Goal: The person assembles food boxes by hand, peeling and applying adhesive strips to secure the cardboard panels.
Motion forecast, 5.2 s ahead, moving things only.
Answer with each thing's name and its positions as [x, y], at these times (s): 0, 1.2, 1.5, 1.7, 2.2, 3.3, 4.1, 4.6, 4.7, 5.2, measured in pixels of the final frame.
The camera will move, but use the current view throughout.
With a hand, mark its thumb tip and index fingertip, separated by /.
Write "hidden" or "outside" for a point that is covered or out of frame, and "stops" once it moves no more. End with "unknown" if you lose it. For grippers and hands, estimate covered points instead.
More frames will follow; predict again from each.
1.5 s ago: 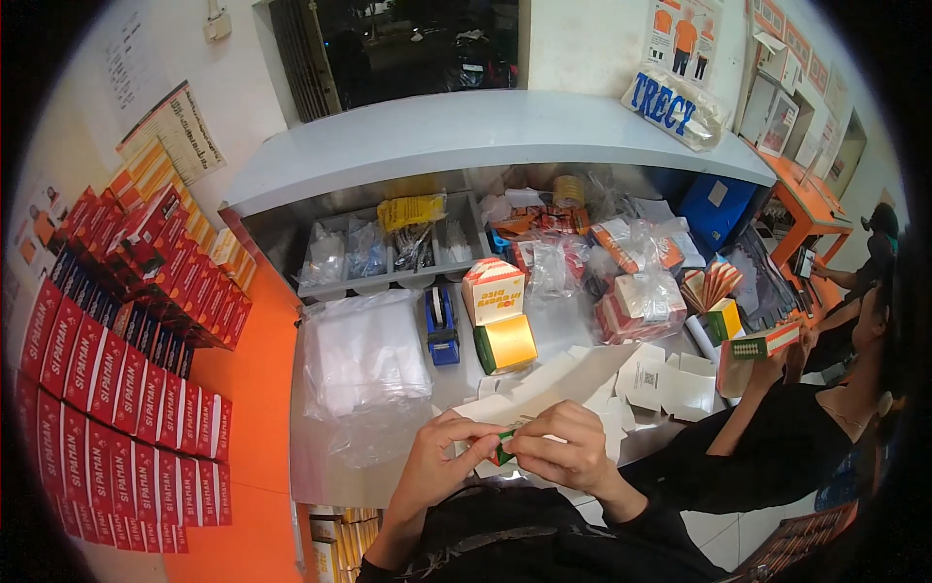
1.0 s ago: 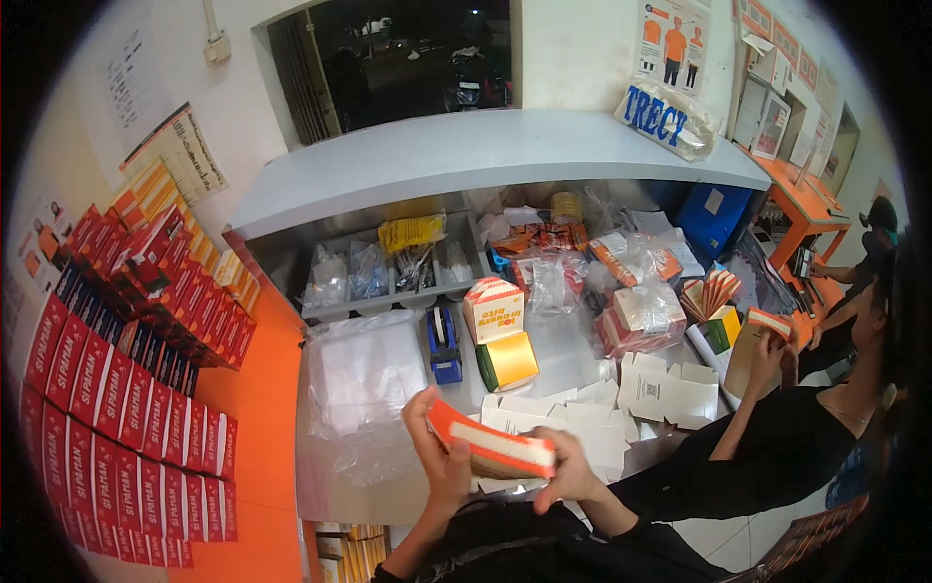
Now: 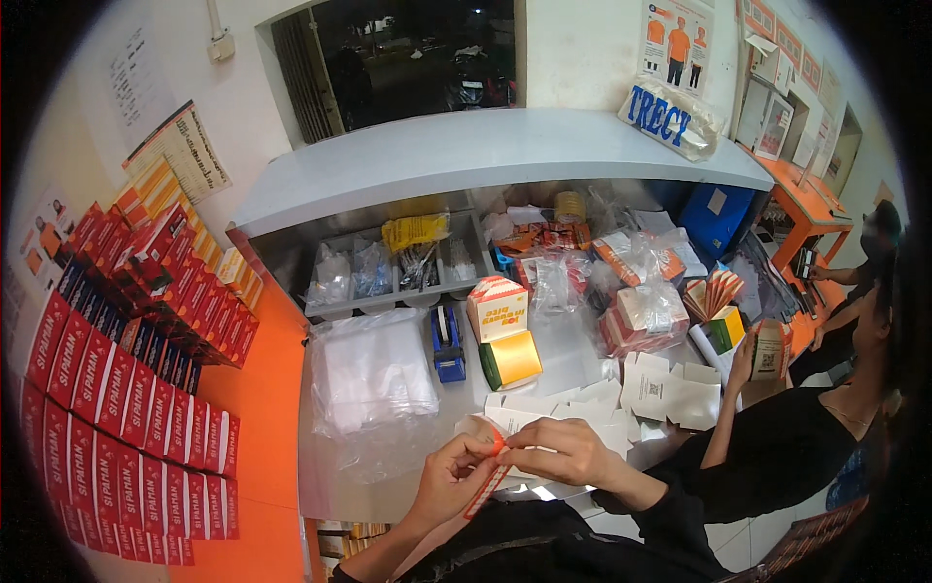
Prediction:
printed cardboard food box: [473, 488] [477, 451] [512, 443] [484, 459] [479, 453] [527, 419] [522, 425] [526, 459] [525, 463] [486, 441]
left hand: [496, 460]/[493, 451] [487, 460]/[497, 460] [494, 455]/[502, 451] [494, 459]/[500, 455] [491, 471]/[497, 455] [485, 463]/[475, 453] [500, 475]/[500, 460] [509, 476]/[505, 471] [512, 470]/[502, 465] [495, 448]/[475, 418]
right hand: [518, 466]/[505, 456] [502, 485]/[492, 475] [505, 496]/[496, 490] [510, 483]/[501, 473] [510, 475]/[502, 463] [518, 470]/[522, 462] [524, 479]/[519, 473] [513, 475]/[509, 466] [507, 482]/[503, 475] [520, 438]/[520, 405]

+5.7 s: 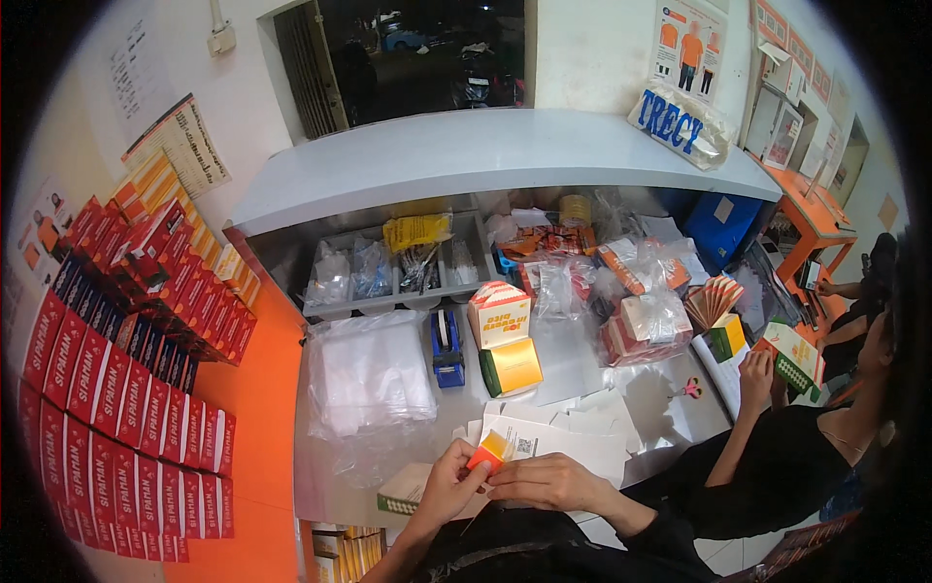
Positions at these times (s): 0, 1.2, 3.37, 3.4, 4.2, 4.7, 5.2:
printed cardboard food box: [466, 474] [472, 509] [506, 526] [506, 526] [498, 457] [500, 451] [526, 445]
left hand: [488, 464]/[485, 459] [493, 476]/[491, 469] [510, 505]/[516, 504] [508, 505]/[515, 502] [483, 448]/[458, 415] [493, 453]/[482, 433] [496, 462]/[496, 462]
right hand: [513, 500]/[494, 491] [508, 486]/[501, 474] [533, 511]/[524, 503] [531, 512]/[521, 503] [526, 459]/[548, 407] [520, 447]/[522, 419] [549, 434]/[537, 436]

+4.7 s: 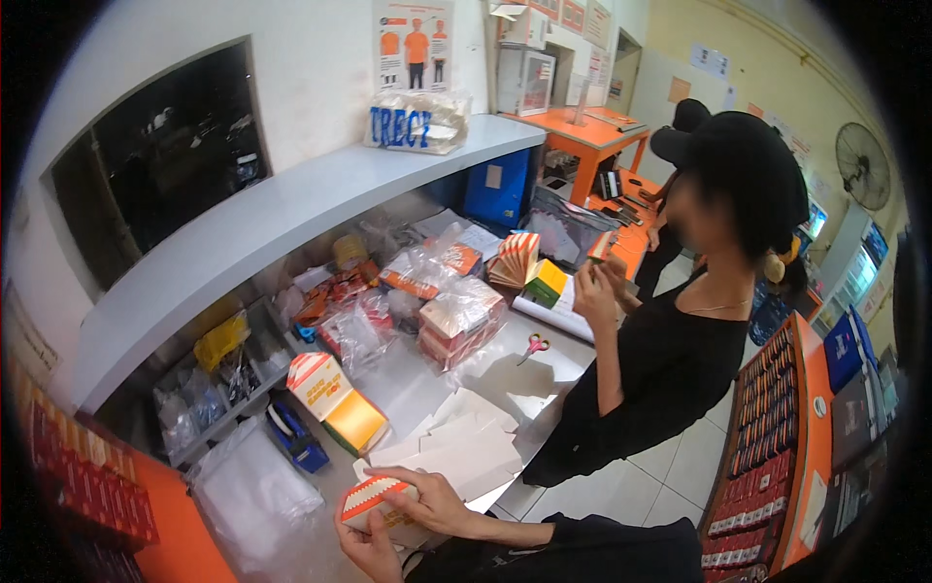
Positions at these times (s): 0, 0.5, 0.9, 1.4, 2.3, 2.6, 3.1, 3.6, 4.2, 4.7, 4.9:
printed cardboard food box: [376, 504] [395, 487] [419, 527] [385, 469] [337, 402] [276, 443] stops
printed cardboard food box: [451, 459] [451, 459] [451, 459] [451, 459] [451, 459] [421, 476] [423, 474] [372, 510] [340, 512] [309, 512] [335, 541]
left hand: [372, 509]/[352, 497] [381, 514]/[384, 513] [373, 522]/[377, 520] [363, 473]/[373, 455] [354, 419]/[323, 398] outside/[265, 522] outside [389, 495]/[377, 487] [378, 534]/[377, 524] [357, 530]/[354, 516] [366, 528]/[369, 515]
right hand: [387, 492]/[376, 468] [407, 467]/[401, 474] [419, 480]/[406, 487] [393, 438]/[380, 435] [408, 505]/[407, 499] [426, 513]/[411, 501] [428, 474]/[425, 473] [417, 467]/[411, 450] [395, 538]/[387, 533] [389, 528]/[369, 525] [394, 521]/[375, 522]

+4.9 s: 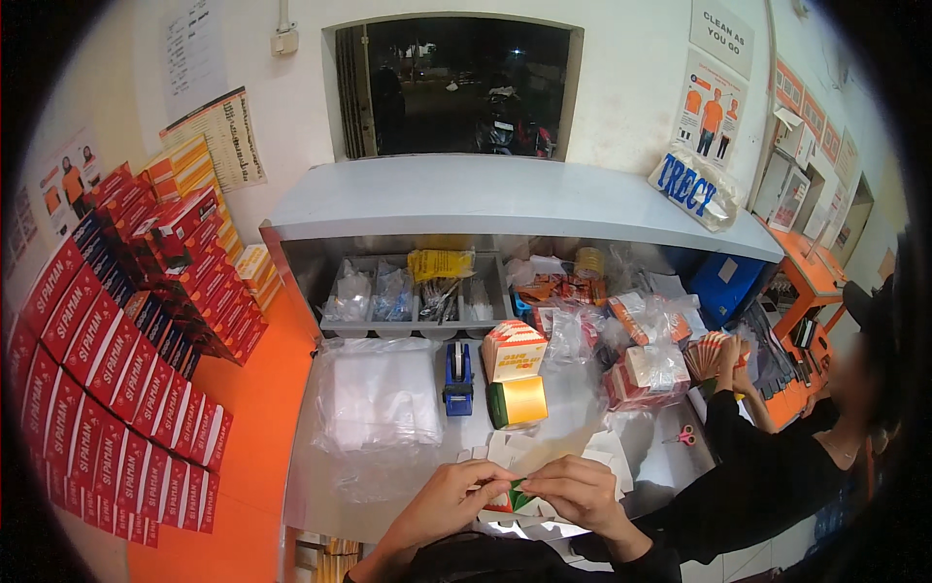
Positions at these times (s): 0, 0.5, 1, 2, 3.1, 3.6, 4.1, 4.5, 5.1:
printed cardboard food box: [527, 481] [502, 476] [493, 433] [495, 482] [467, 448] [478, 467] [483, 453] [503, 449] [511, 467]
left hand: [505, 487]/[513, 479] [521, 474]/[524, 462] [491, 467]/[478, 448] [494, 494]/[499, 483] [491, 494]/[497, 494] [507, 515]/[512, 501] [479, 513]/[492, 514] [485, 503]/[482, 487] [513, 491]/[495, 467]
right hand: [532, 495]/[525, 487] [511, 495]/[499, 476] [537, 449]/[554, 425] [528, 504]/[508, 492] [496, 529]/[487, 522] [520, 513]/[515, 505] [504, 519]/[500, 488] [513, 516]/[511, 504] [536, 517]/[525, 502]

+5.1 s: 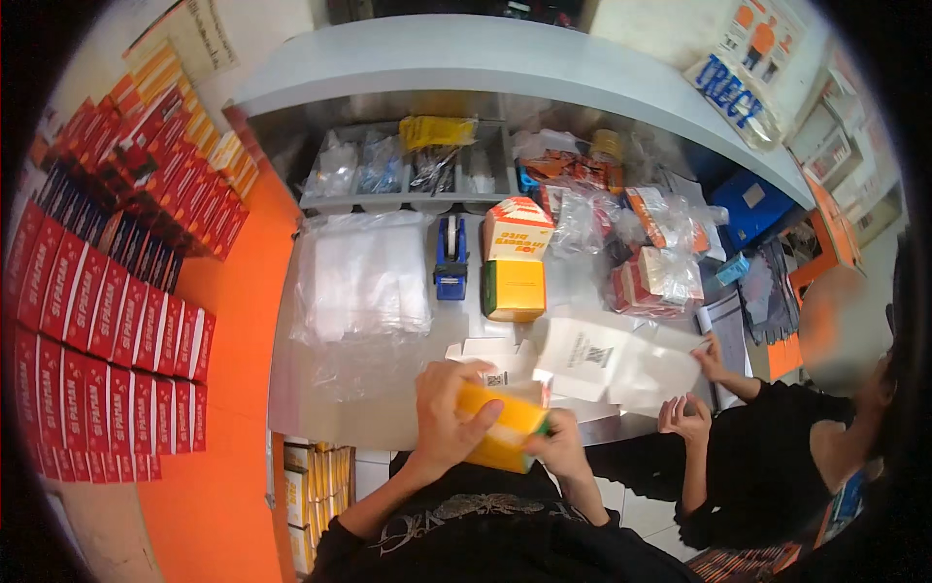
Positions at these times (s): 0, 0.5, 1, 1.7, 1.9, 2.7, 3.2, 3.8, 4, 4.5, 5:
printed cardboard food box: [499, 424] [545, 443] [549, 499] [558, 498] [565, 468] [550, 472] [528, 416] [536, 380] [523, 387] [503, 359] [531, 415]
left hand: [503, 407]/[483, 375] [550, 465]/[554, 447] [560, 483]/[558, 475] [574, 495]/[579, 481] [573, 504]/[588, 485] [558, 460]/[550, 466] [531, 402]/[534, 376] [529, 376]/[507, 346] [513, 370]/[502, 363] [477, 381]/[478, 379] [496, 395]/[502, 393]
right hand: [526, 439]/[516, 416] [568, 460]/[584, 439] [579, 516]/[576, 505] [588, 500]/[590, 486] [579, 483]/[579, 457] [576, 475]/[578, 466] [546, 434]/[548, 413] [564, 373]/[550, 362] [546, 382]/[530, 378] [525, 393]/[523, 382] [532, 366]/[526, 355]

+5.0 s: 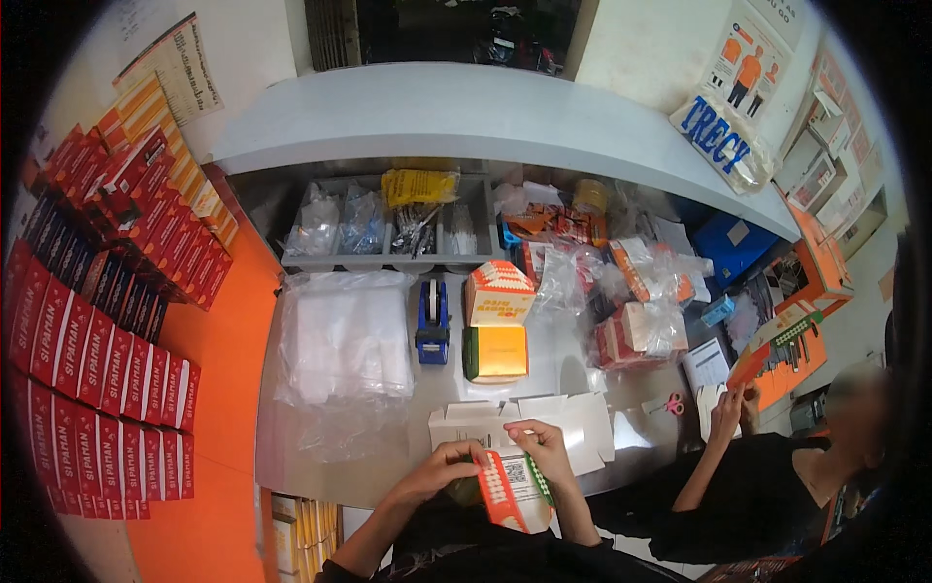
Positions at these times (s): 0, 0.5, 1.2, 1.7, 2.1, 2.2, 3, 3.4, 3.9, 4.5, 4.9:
printed cardboard food box: [514, 485] [502, 316] [495, 329] stops
printed cardboard food box: [524, 430] [524, 430] [524, 430] [519, 441] [512, 436] [487, 427] [523, 459] [506, 455] [521, 456] [494, 456] [487, 451]
left hand: [480, 463]/[486, 461] [505, 347]/[482, 316] [474, 419]/[461, 373] [429, 446]/[421, 418] [424, 444]/[418, 417] [425, 443]/[410, 412] [468, 484]/[473, 472] [464, 484]/[472, 473] [475, 500]/[481, 481] [479, 504]/[484, 498] [454, 442]/[448, 428]
right hand: [515, 433]/[510, 422] [519, 329]/[541, 311] [499, 460]/[499, 445] [481, 467]/[481, 459] [491, 440]/[488, 435] [518, 433]/[515, 428] [495, 502]/[491, 497] [481, 504]/[478, 500] [500, 510]/[503, 500] [495, 510]/[490, 492] [523, 451]/[517, 426]

